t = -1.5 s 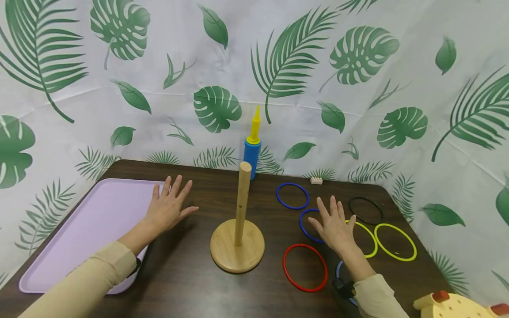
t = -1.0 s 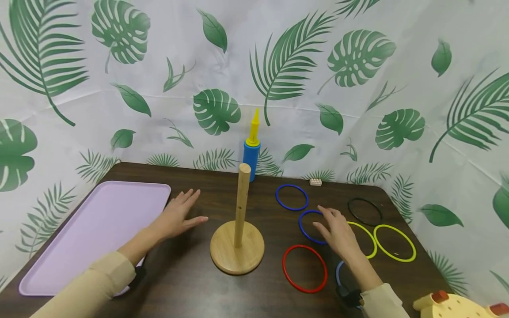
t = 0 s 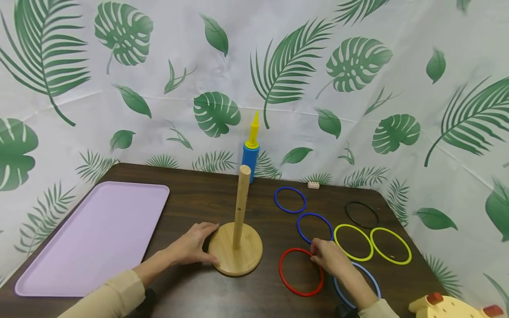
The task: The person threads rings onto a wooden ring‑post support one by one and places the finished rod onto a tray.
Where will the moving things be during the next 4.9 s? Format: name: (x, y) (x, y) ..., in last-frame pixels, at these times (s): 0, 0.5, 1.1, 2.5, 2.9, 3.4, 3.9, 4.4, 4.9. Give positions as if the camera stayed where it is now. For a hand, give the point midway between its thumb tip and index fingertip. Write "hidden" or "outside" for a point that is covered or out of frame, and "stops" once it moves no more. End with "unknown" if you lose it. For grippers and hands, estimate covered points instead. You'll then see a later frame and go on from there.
red plastic ring: (301, 272) (301, 267) (304, 210) (247, 201) (245, 228) (244, 244) (240, 246) stops
right hand: (315, 257) (315, 250) (320, 203) (267, 189) (263, 215) (260, 228) (256, 230) stops

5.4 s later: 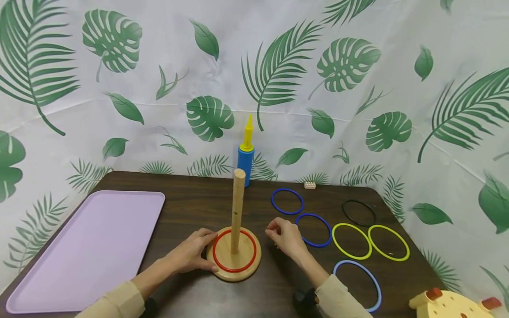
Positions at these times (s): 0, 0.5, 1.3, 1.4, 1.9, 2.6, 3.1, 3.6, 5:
light blue plastic ring: (357, 285) (357, 285) (356, 285) (356, 285) (347, 279) (332, 267) (319, 235) (298, 202) (236, 204)
right hand: (269, 231) (295, 232) (364, 260) (365, 262) (363, 267) (348, 253) (334, 224) (314, 189) (254, 187)

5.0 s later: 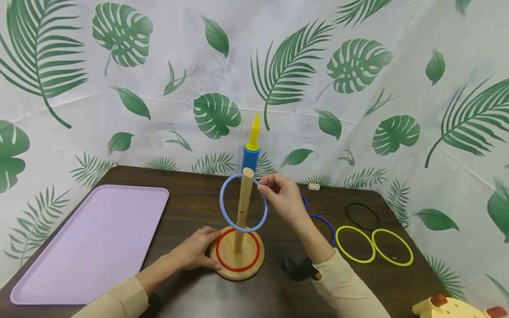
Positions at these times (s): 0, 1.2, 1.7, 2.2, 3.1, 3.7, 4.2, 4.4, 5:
light blue plastic ring: (243, 203) (238, 250) stops
right hand: (261, 187) (254, 232) (253, 232) (253, 232) (260, 228) (296, 216) (317, 211) (322, 211) (325, 214)

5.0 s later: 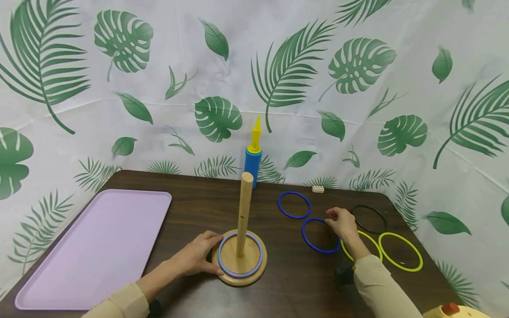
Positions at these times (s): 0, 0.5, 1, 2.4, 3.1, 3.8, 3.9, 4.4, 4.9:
dark blue plastic ring: (321, 236) (321, 236) (318, 237) (310, 230) (306, 207) (302, 191) (300, 190) (285, 186) (267, 187)
right hand: (329, 217) (328, 222) (328, 224) (324, 217) (317, 194) (308, 175) (306, 173) (291, 165) (273, 165)

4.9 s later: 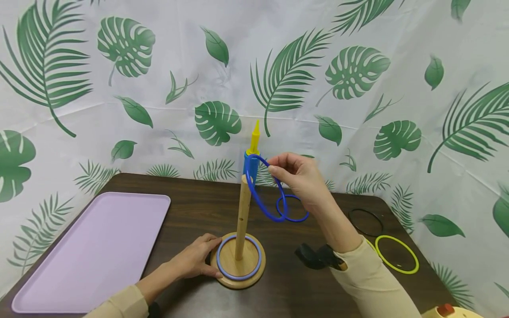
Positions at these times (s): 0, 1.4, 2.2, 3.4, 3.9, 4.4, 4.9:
dark blue plastic ring: (266, 188) (243, 225) (242, 254) stops
right hand: (272, 167) (253, 208) (255, 234) (254, 237) stops

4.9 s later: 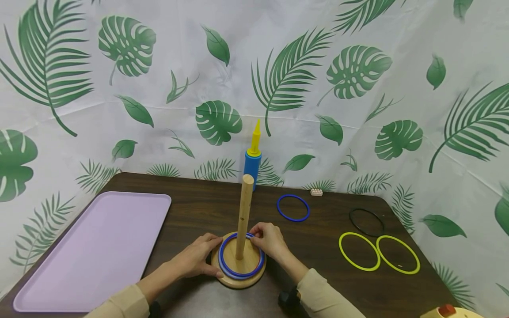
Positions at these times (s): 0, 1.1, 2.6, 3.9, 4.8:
right hand: (255, 238) (254, 236) (261, 222) (314, 210) (313, 211)

